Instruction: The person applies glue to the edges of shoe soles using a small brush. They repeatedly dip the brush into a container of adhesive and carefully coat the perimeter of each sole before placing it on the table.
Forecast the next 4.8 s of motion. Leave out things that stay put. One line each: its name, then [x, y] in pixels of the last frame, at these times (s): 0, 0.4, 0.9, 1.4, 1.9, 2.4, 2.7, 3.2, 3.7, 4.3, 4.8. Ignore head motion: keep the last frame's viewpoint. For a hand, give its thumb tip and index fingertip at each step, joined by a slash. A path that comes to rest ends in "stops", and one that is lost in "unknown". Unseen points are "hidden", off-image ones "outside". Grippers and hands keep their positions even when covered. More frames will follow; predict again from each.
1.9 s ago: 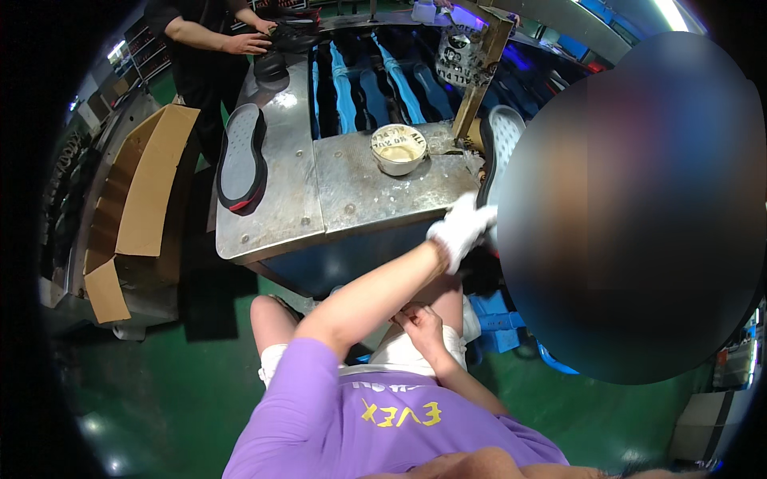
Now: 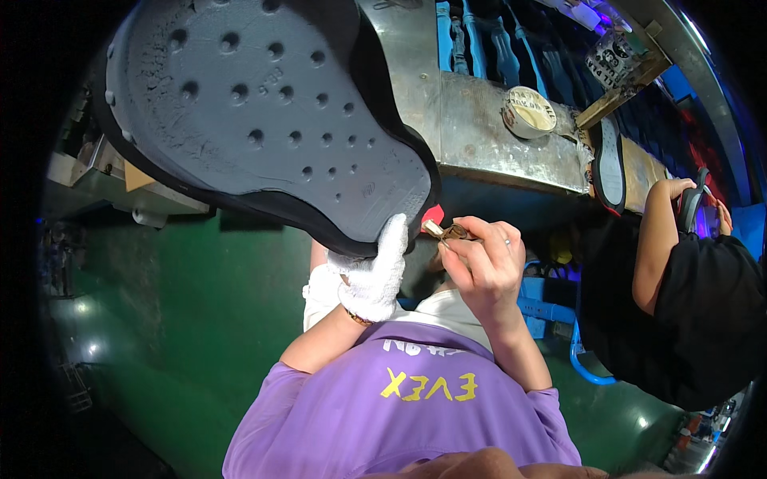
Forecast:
small glue brush: [446, 232] [459, 226] [456, 230] [451, 253] [465, 235] [468, 232] [454, 246] [449, 259] [463, 243] [470, 237] [465, 241]
gray and black shoe sole with red tab: [282, 126] [296, 132] [304, 135] [291, 142] [294, 141] [307, 137] [305, 139] [308, 141] [297, 144] stops
left hand: [402, 229]/[384, 208] [407, 234]/[396, 218] [403, 231]/[404, 217] [398, 229]/[394, 211] [400, 254]/[396, 223] [414, 246]/[402, 227] [402, 251]/[402, 222] [411, 242]/[399, 225] stops
right hand: [447, 249]/[454, 241] [461, 243]/[466, 236] [455, 249]/[460, 240] [453, 271]/[460, 265] [465, 252]/[471, 247] [467, 251]/[474, 248] [454, 266]/[460, 260] [456, 278]/[457, 270] [462, 261]/[470, 254] [469, 255]/[475, 251] [462, 261]/[470, 254]

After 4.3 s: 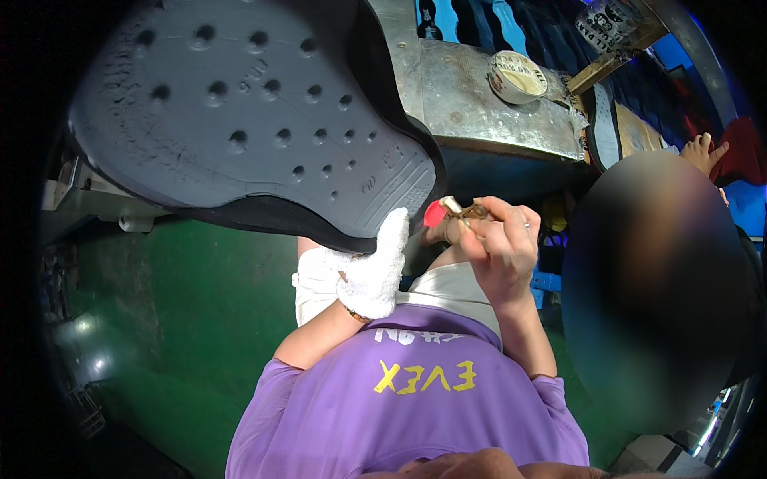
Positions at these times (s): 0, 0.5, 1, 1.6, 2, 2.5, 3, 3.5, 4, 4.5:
small glue brush: [463, 211] [458, 216] [454, 231] [454, 226] [439, 247] [446, 237] [446, 236] [454, 238] [460, 222] [469, 208]
gray and black shoe sole with red tab: [270, 126] [267, 127] [262, 130] [259, 133] [249, 134] [257, 135] [256, 137] [246, 137] [250, 137] [259, 129]
right hand: [463, 230]/[469, 226] [456, 237]/[464, 229] [454, 248]/[467, 242] [455, 246]/[462, 239] [446, 263]/[451, 258] [451, 258]/[453, 250] [452, 259]/[452, 250] [459, 260]/[462, 249] [459, 242]/[469, 240] [470, 229]/[473, 223]

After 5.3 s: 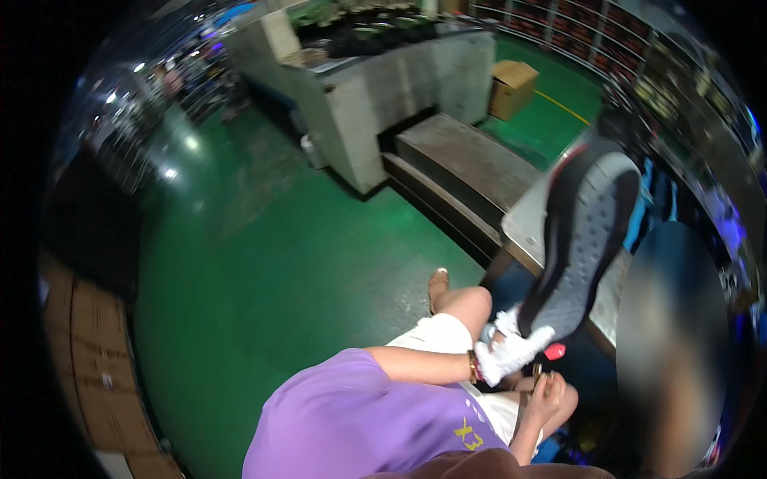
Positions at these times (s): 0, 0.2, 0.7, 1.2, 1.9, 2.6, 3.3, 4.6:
small glue brush: [538, 375] [527, 378] hidden hidden [514, 366] hidden hidden [501, 369]
gray and black shoe sole with red tab: [584, 239] [590, 251] [621, 383] [683, 363] stops
left hand: [551, 332]/[542, 311] [552, 339]/[536, 312] [576, 396]/[582, 386] [663, 392]/[652, 386] [508, 311]/[506, 320] [509, 316]/[512, 321] [512, 319]/[511, 325] [505, 323]/[495, 326]
right hand: [545, 378]/[546, 381] [533, 380]/[534, 380] [537, 369]/[547, 354] [521, 369]/[527, 370] [524, 362]/[527, 366] [517, 353]/[520, 357] [518, 355]/[522, 359] [511, 366]/[514, 371]

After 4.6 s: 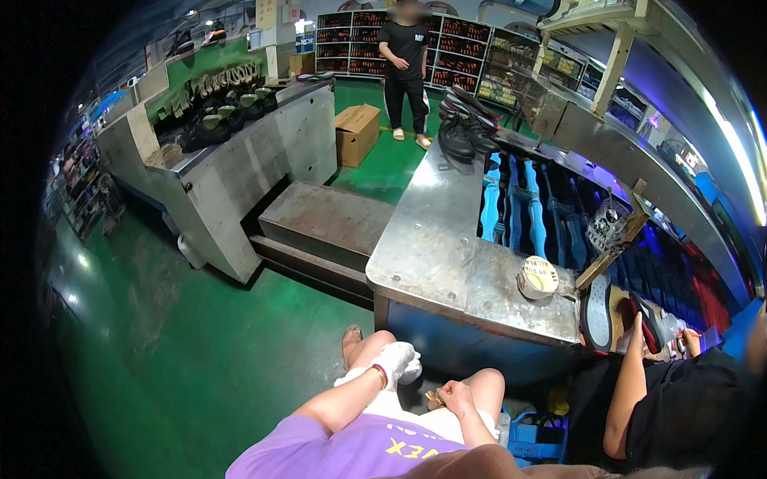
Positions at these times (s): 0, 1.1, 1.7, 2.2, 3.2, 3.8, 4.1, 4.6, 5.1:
small glue brush: [434, 398] [438, 399] [441, 401] [437, 400] [441, 398] [444, 400] [446, 400] [493, 340] [547, 281]
left hand: [419, 357]/[412, 363] [421, 358]/[416, 364] [422, 359]/[415, 366] [417, 361]/[412, 363] [416, 364]/[416, 361] [425, 360]/[427, 362] [426, 359]/[429, 360] [420, 357]/[421, 359] [418, 360]/[419, 363]
right hand: [441, 391]/[446, 394] [443, 392]/[449, 396] [443, 394]/[449, 397] [442, 391]/[448, 395] [447, 392]/[452, 396] [451, 392]/[456, 397] [453, 392]/[458, 395] [505, 345]/[506, 342] [549, 283]/[554, 283]

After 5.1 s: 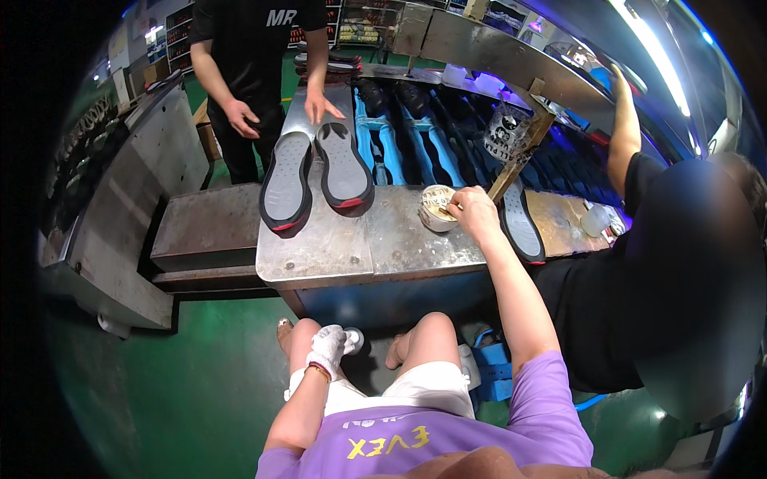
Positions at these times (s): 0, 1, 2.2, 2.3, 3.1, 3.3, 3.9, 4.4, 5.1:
small glue brush: [446, 206] [449, 203] [400, 318] [399, 318] [398, 313] [399, 311] [398, 315] [399, 331] [411, 329]
gray and black shoe sole with red tab: [344, 168] [346, 184] [275, 230] [277, 231] [294, 241] [294, 239] [303, 240] [318, 241] [327, 243]
left hand: [347, 334]/[348, 336] [343, 236]/[340, 229] [343, 307]/[323, 294] [344, 309]/[324, 296] [352, 317]/[328, 300] [350, 316]/[329, 297] [351, 316]/[326, 298] [357, 316]/[332, 296] [364, 319]/[338, 297]
right hand: [449, 207]/[454, 205] [453, 202]/[458, 199] [407, 326]/[415, 323] [404, 327]/[412, 323] [404, 318]/[411, 316] [406, 318]/[412, 316] [405, 319]/[411, 318] [406, 340]/[414, 338] [422, 334]/[427, 336]

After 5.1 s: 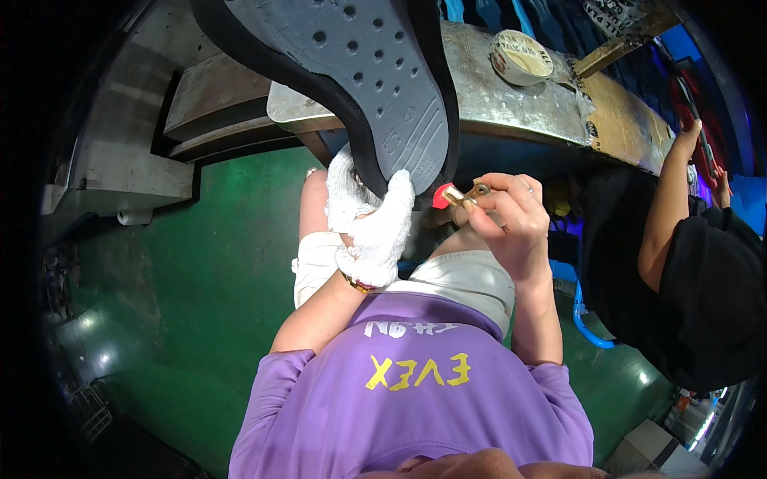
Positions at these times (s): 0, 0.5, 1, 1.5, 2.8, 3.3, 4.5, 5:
small glue brush: [464, 196] [463, 199] [473, 230] [502, 206] [462, 209] [460, 210] [456, 193] [427, 224]
gray and black shoe sole with red tab: [362, 72] [368, 74] [378, 60] [412, 63] [609, 111] stops
gray and black shoe sole with red tab: hidden hidden hidden [322, 46] [300, 23] [228, 38] [303, 75] [288, 84]
left hand: [402, 173]/[370, 141] [405, 176]/[371, 141] [415, 169]/[379, 132] [444, 179]/[411, 135] [284, 38]/[258, 51] [240, 103]/[233, 96] [382, 183]/[336, 151] [376, 178]/[358, 151]
right hand: [477, 207]/[483, 211] [475, 208]/[484, 209] [481, 238]/[493, 237] [510, 216]/[519, 220] [471, 207]/[474, 213] [468, 209]/[469, 213] [455, 209]/[467, 209] [428, 244]/[437, 239]

